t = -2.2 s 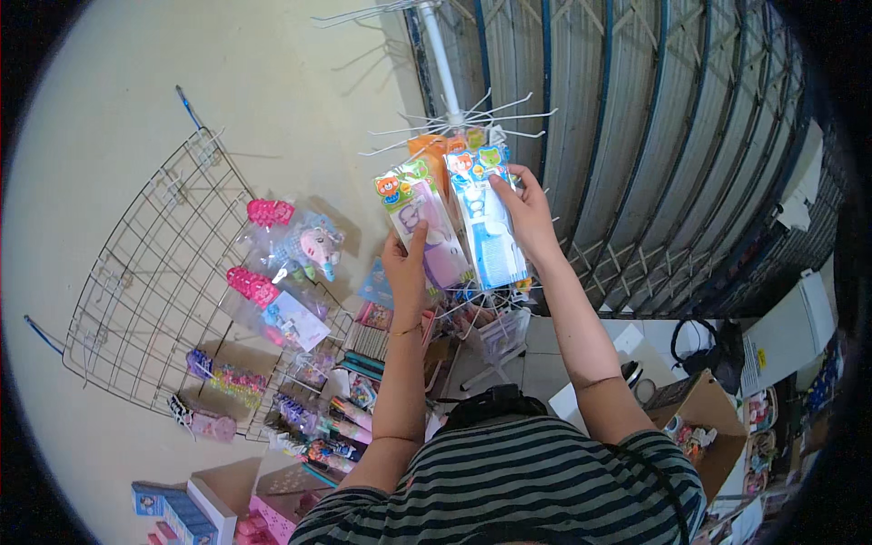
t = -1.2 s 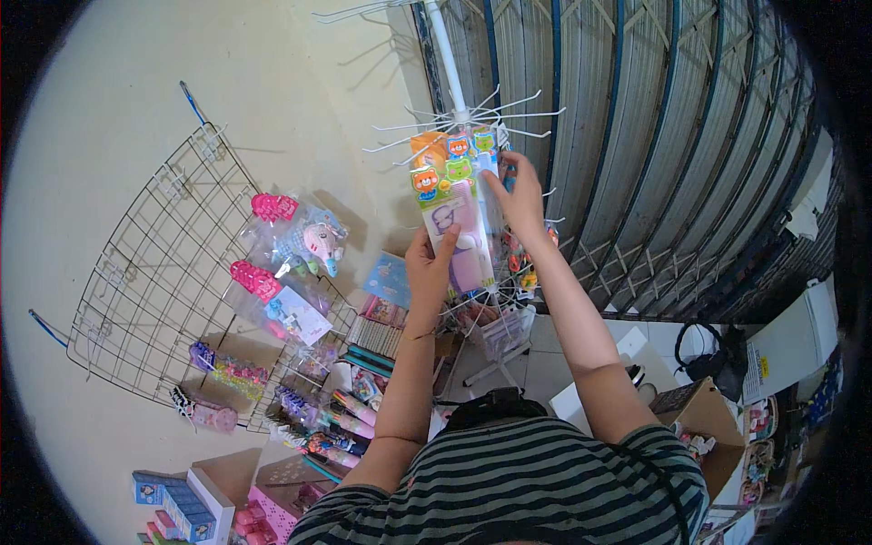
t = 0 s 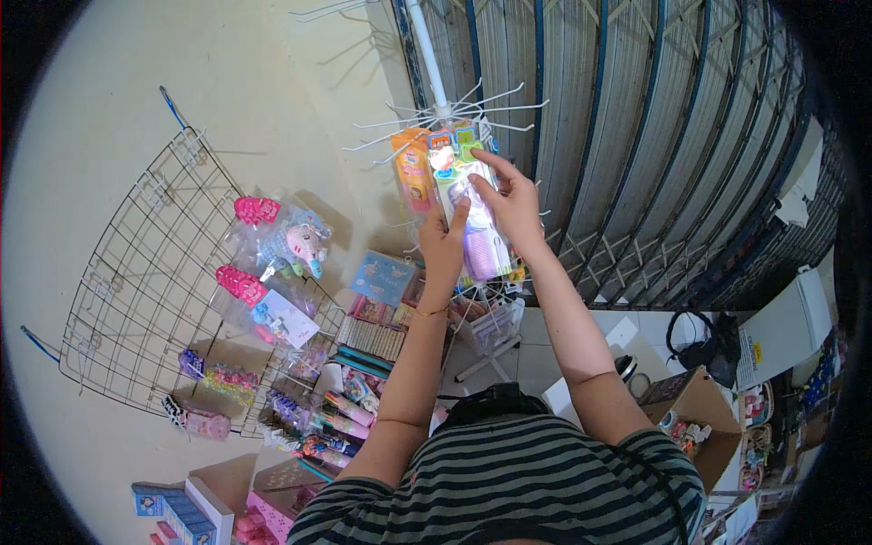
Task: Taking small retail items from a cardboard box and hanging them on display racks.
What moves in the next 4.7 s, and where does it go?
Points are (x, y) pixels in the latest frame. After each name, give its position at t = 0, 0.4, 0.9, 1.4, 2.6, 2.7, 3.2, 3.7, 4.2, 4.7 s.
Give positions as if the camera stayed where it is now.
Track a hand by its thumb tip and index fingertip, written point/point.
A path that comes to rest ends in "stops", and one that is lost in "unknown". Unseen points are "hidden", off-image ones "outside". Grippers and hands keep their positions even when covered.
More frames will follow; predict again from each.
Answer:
purple baby brush and comb pack: (470, 215) (459, 186) (455, 174) stops
purple baby brush and comb pack: hidden hidden hidden (647, 501) (647, 501) (647, 501) (647, 501) (648, 480) (635, 481) (645, 472)
left hand: (463, 200)/(462, 194) (459, 189)/(457, 182) (460, 233)/(459, 232) (502, 257)/(488, 246) (645, 472)/(653, 463) (641, 471)/(648, 460) (636, 477)/(640, 471) (647, 447)/(647, 444) (637, 462)/(641, 453) (646, 449)/(649, 440)
right hand: (476, 182)/(478, 158) (467, 166)/(471, 143) (475, 191)/(487, 164) (575, 267)/(592, 247) (658, 480)/(673, 463) (657, 477)/(672, 461) (659, 478)/(672, 462) (666, 478)/(668, 471) (657, 477)/(666, 469) (662, 473)/(676, 465)

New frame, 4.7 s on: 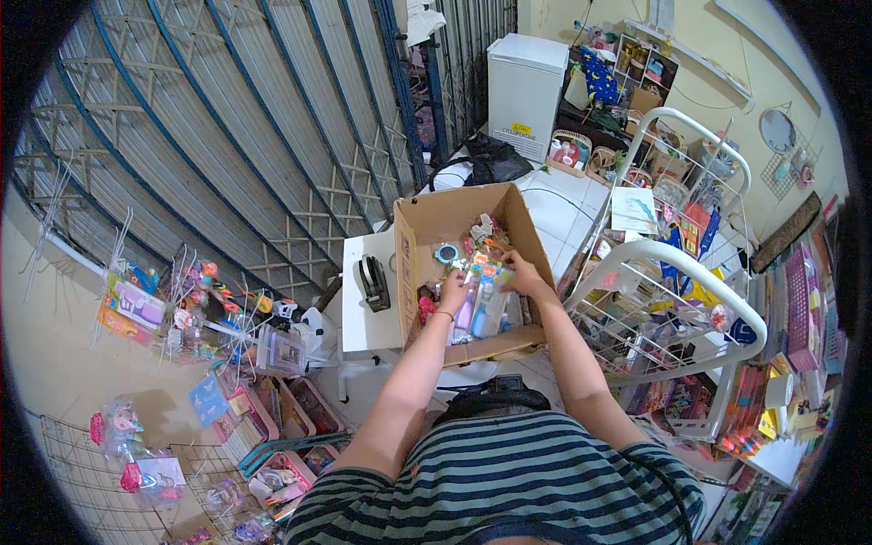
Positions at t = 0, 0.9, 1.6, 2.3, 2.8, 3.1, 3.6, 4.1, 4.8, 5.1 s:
purple baby brush and comb pack: (466, 302) (351, 250) (164, 350) (129, 368) (132, 368) (135, 370) (132, 359) (121, 328) (126, 320) (130, 316)
blue baby brush and comb pack: (490, 300) (413, 244) (206, 322) (143, 316) (148, 311) (149, 310) (139, 299) (105, 284) hidden hidden
left hand: (471, 285)/(465, 278) (359, 245)/(352, 240) (181, 338)/(177, 337) (139, 368)/(138, 368) (144, 370)/(142, 371) (147, 372)/(144, 373) (146, 361)/(143, 360) (136, 321)/(132, 320) (136, 315)/(133, 314) (141, 314)/(139, 313)
right hand: (499, 282)/(504, 264) (424, 212)/(425, 203) (198, 294)/(198, 280) (128, 290)/(124, 274) (131, 285)/(127, 271) (133, 285)/(128, 270) (132, 277)/(129, 264) (129, 295)/(120, 279) (135, 287)/(127, 273) (139, 288)/(131, 274)

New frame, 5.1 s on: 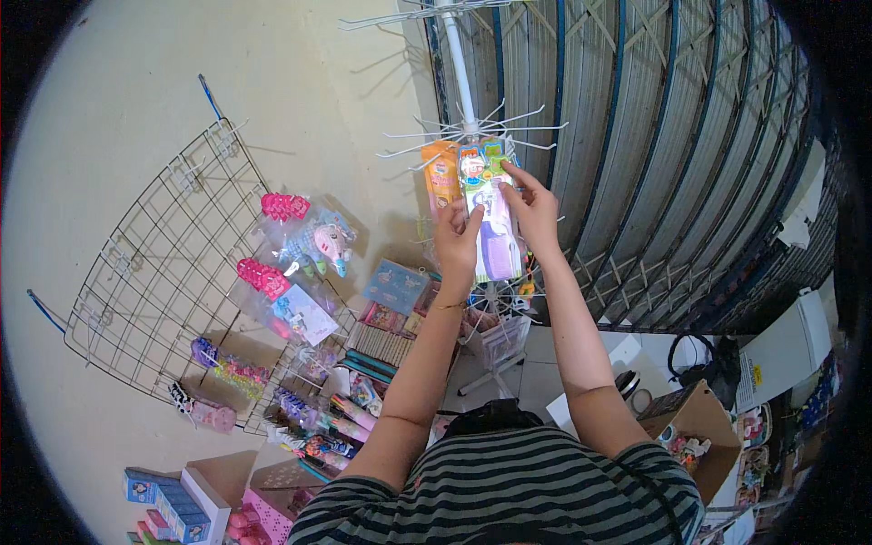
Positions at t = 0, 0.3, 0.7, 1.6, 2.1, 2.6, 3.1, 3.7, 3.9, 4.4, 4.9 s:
purple baby brush and comb pack: (490, 213) (481, 195) (482, 190) (490, 197) stops
blue baby brush and comb pack: (654, 509) (654, 509) (654, 509) (654, 509) (650, 509) (646, 508) (641, 492) (682, 452) (665, 454) stops
left hand: (480, 209)/(476, 203) (473, 197)/(471, 199) (469, 233)/(465, 233) (592, 312)/(590, 300) (693, 430)/(693, 420) (663, 486)/(664, 482) (637, 484)/(640, 479) (686, 419)/(685, 418) (670, 421)/(669, 417) (666, 424)/(665, 425) (665, 430)/(664, 428)
right hand: (503, 188)/(506, 166) (495, 174)/(501, 159) (500, 199)/(511, 185) (631, 338)/(651, 327) (688, 449)/(702, 444) (664, 492)/(671, 488) (658, 501)/(664, 492) (656, 479)/(664, 468) (629, 474)/(634, 463) (634, 463)/(635, 457) (634, 462)/(632, 457)

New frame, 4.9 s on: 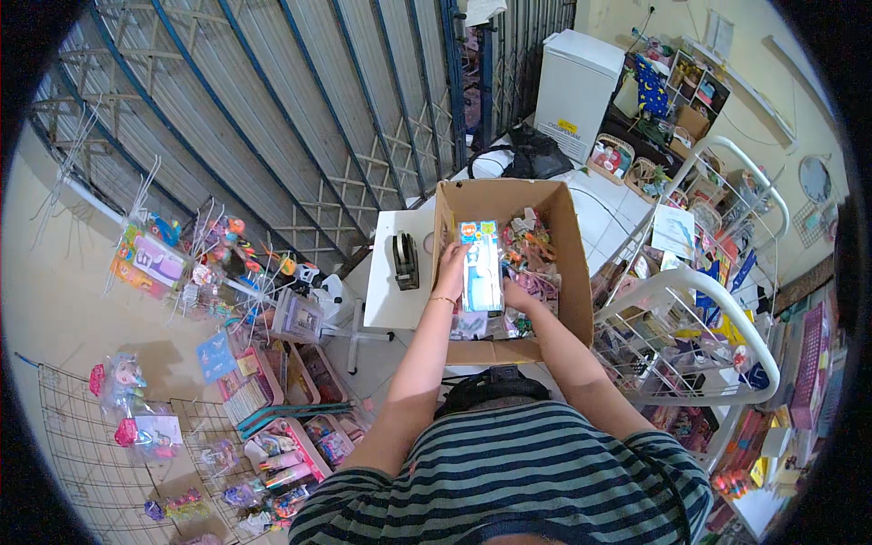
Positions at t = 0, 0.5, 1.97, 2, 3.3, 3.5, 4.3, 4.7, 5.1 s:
blue baby brush and comb pack: (481, 266) (485, 263) (489, 260) (486, 260) (155, 288) (145, 283) (151, 269) (150, 257) (149, 262)
pink strap keychain with white tag: hidden (520, 230) (521, 245) (519, 242) (192, 260) (181, 262) (181, 240) (178, 211) (182, 206)
left hand: (463, 245)/(465, 244) (472, 245)/(471, 244) (477, 242)/(477, 241) (474, 241)/(474, 240) (151, 283)/(147, 280) (140, 276)/(136, 277) (145, 269)/(142, 270) (151, 267)/(151, 269) (158, 280)/(155, 283)
right hand: (487, 287)/(484, 285) (515, 244)/(515, 235) (527, 238)/(530, 238) (527, 237)/(530, 237) (181, 237)/(174, 232) (162, 247)/(160, 237) (168, 217)/(165, 210) (160, 194)/(158, 184) (163, 194)/(159, 185)

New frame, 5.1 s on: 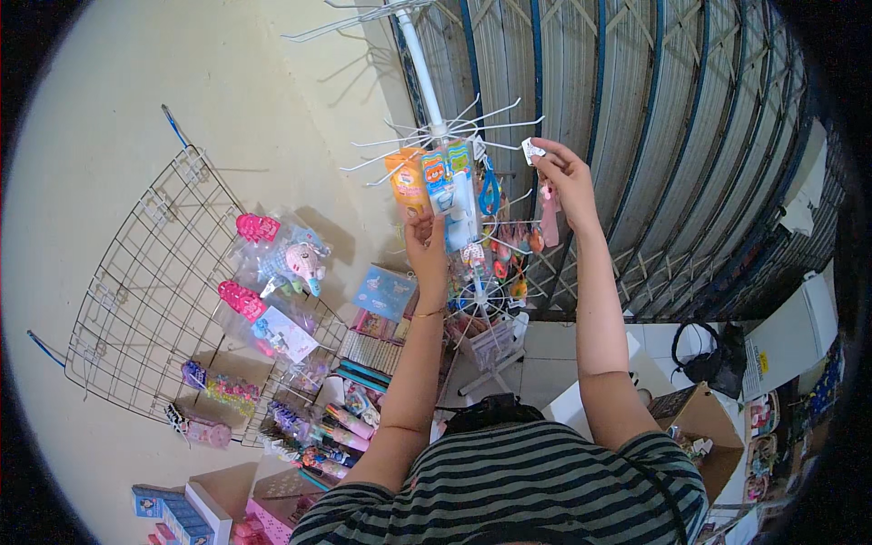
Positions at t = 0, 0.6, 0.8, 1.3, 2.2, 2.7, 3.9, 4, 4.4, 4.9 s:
pink strap keychain with white tag: (545, 195) (503, 189) (498, 188) (497, 197) stops
pink charm keychains with white tags: hidden hidden hidden hidden hidden hidden (656, 460) (659, 461) (659, 460) (667, 443)
left hand: (440, 218)/(431, 215) (442, 216)/(435, 212) (439, 217)/(430, 212) (432, 234)/(424, 227) (648, 384)/(650, 373) (684, 440)/(684, 430) (657, 450)/(657, 444) (658, 450)/(658, 446) (672, 443)/(670, 442) (678, 429)/(678, 431)
right hand: (536, 160)/(534, 144) (498, 158)/(499, 143) (486, 154)/(487, 140) (530, 204)/(536, 183) (680, 457)/(695, 448) (682, 499)/(691, 493) (666, 464)/(664, 465) (677, 462)/(670, 463) (675, 458)/(668, 453) (659, 449)/(668, 438)

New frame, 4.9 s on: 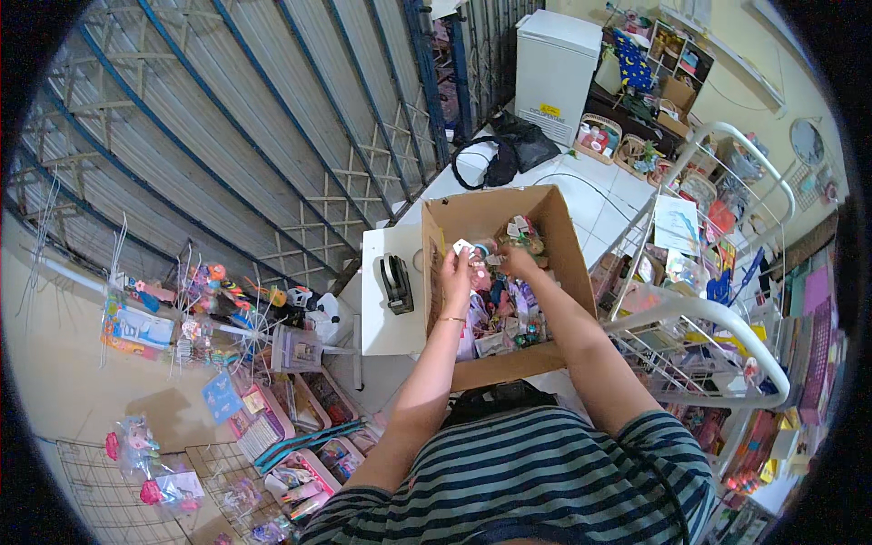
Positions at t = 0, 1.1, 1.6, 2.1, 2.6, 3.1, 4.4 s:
pink charm keychains with white tags: (473, 267) (451, 261) (326, 293) (197, 358) (169, 365) (165, 351) (164, 305)
orange charm keychain with white tag: (500, 258) (516, 253) (370, 281) (194, 339) (139, 286) (132, 282) (110, 312)
left hand: (466, 249)/(471, 249) (437, 236)/(448, 237) (305, 278)/(304, 270) (178, 352)/(176, 338) (154, 359)/(149, 347) (148, 350)/(145, 339) (153, 304)/(150, 300)
right hand: (502, 266)/(499, 251) (527, 216)/(518, 218) (393, 229)/(387, 215) (219, 280)/(220, 275) (142, 241)/(142, 231) (135, 248)/(131, 241) (148, 285)/(150, 286)

